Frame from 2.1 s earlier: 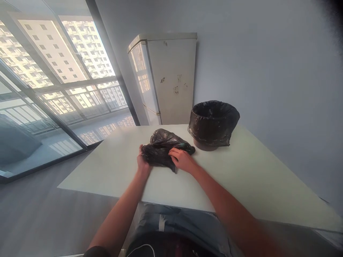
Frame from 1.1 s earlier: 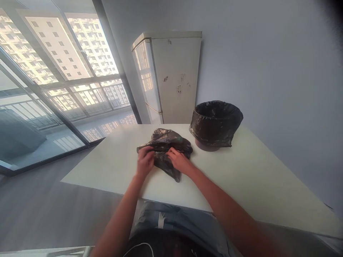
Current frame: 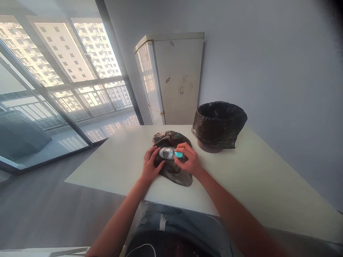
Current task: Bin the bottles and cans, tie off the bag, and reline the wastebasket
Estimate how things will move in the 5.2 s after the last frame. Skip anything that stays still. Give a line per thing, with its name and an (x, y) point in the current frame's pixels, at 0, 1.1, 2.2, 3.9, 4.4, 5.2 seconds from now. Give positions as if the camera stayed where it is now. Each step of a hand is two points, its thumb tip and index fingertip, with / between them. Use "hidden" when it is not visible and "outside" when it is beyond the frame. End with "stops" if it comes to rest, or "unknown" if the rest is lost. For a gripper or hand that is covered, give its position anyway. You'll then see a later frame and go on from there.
loose black plastic bag: (173, 163) (165, 159) (172, 161) (181, 170) (178, 168) (178, 165)
clear bottle with teal cap: (169, 153) (121, 138) stops
clear bottle with teal cap: hidden hidden hidden (165, 142) (102, 146) (104, 155)
left hand: (162, 161)/(160, 149) (129, 143)/(120, 141) (168, 135)/(167, 143) (173, 150)/(164, 132) (115, 150)/(92, 145) (116, 160)/(96, 156)
right hand: (176, 157)/(174, 153) (171, 163)/(171, 166) (181, 153)/(179, 143) (190, 140)/(187, 146) (178, 155)/(180, 151) (195, 143)/(194, 142)

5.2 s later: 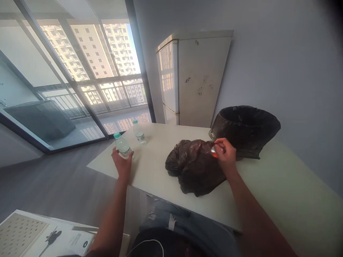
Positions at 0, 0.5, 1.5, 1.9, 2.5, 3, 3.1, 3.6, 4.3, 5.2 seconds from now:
loose black plastic bag: (194, 166) (192, 170) (199, 175) (190, 169) (193, 164) (198, 165) (198, 165) (200, 173) (188, 165) (186, 159)
orange soda can: (214, 150) (208, 158) (180, 150) (164, 137) stops
orange soda can: hidden hidden hidden (213, 155) (207, 149) (212, 141) (217, 142) (188, 150) (151, 156) (155, 154)
left hand: (133, 152)/(116, 146) (162, 160)/(163, 151) (180, 155)/(176, 149) (167, 140)/(163, 138) (174, 145)/(172, 141) (183, 159)/(185, 158) (182, 158)/(184, 157) (193, 163)/(185, 144) (156, 160)/(147, 151) (168, 150)/(168, 155)
right hand: (215, 146)/(214, 145) (202, 160)/(198, 156) (203, 152)/(194, 145) (200, 170)/(205, 175) (205, 151)/(200, 146) (218, 142)/(218, 140) (227, 140)/(224, 139) (198, 159)/(192, 146) (190, 159)/(189, 159) (201, 149)/(199, 147)

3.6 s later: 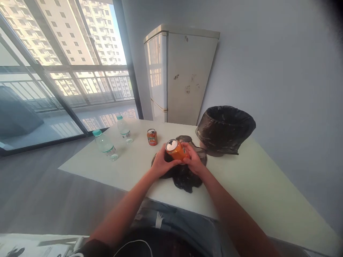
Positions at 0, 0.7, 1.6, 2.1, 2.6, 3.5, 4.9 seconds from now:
loose black plastic bag: (186, 171) (175, 164) (174, 159) (180, 164) (180, 165) (179, 178) (201, 177)
orange soda can: (176, 150) (137, 156) stops
left hand: (180, 162)/(173, 144) (143, 160)/(133, 151) (155, 150)/(155, 155) (169, 159)/(169, 160) (178, 170)/(174, 151) (170, 164)/(161, 148) (206, 188)/(204, 167)
right hand: (185, 159)/(179, 145) (177, 158)/(176, 158) (188, 148)/(186, 146) (181, 155)/(181, 155) (180, 159)/(179, 159) (203, 140)/(203, 143) (250, 191)/(250, 195)

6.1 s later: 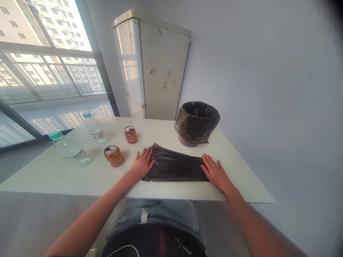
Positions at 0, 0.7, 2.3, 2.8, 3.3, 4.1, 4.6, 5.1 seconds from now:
loose black plastic bag: (176, 165) (178, 166) (175, 166) (174, 165) (174, 166) (183, 169) (171, 165) (168, 166)
left hand: (154, 161)/(152, 150) (179, 166)/(179, 155) (152, 158)/(151, 149) (148, 155)/(150, 150) (151, 158)/(154, 153) (155, 164)/(160, 159) (154, 163)/(158, 157) (157, 157)/(160, 148)
right hand: (203, 166)/(202, 157) (180, 161)/(179, 153) (206, 166)/(205, 157) (222, 170)/(226, 178) unknown

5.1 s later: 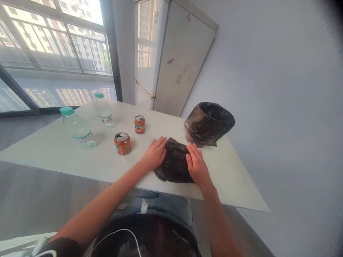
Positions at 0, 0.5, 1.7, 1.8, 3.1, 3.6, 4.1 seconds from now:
loose black plastic bag: (176, 162) (174, 160) (180, 160) (181, 162) (185, 157) (179, 162) (176, 162)
left hand: (166, 151)/(169, 143) (174, 160)/(174, 148) (160, 172)/(163, 173) (161, 176)/(164, 175) (192, 170)/(189, 152) (181, 175)/(179, 157) (184, 164)/(182, 151)
right hand: (186, 155)/(184, 145) (178, 156)/(179, 148) (197, 179)/(195, 179) (200, 181)/(198, 182) (196, 158)/(198, 152) (185, 164)/(183, 154) (188, 162)/(183, 152)

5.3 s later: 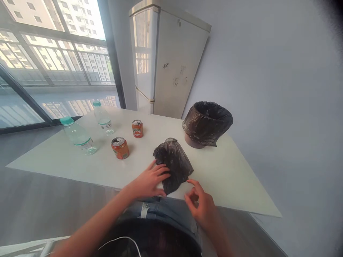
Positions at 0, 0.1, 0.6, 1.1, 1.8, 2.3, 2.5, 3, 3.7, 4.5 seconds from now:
loose black plastic bag: (173, 164) (173, 169) (171, 169) (177, 164) (175, 162) (171, 163) (173, 163) (170, 164) (167, 168) (167, 166)
left hand: (165, 190)/(171, 174) (161, 199)/(171, 183) (159, 168)/(161, 169) (170, 163)/(172, 153) (168, 165)/(170, 155) (161, 156)/(161, 151) (160, 158)/(159, 159) (154, 164)/(152, 164) (163, 162)/(164, 158) (162, 169)/(165, 168)
right hand: (186, 194)/(184, 183) (188, 202)/(184, 183) (182, 173)/(179, 169) (181, 166)/(181, 156) (172, 167)/(171, 156) (175, 165)/(171, 162) (163, 178)/(166, 166) (171, 178)/(164, 173) (174, 170)/(171, 158) (171, 174)/(168, 166)

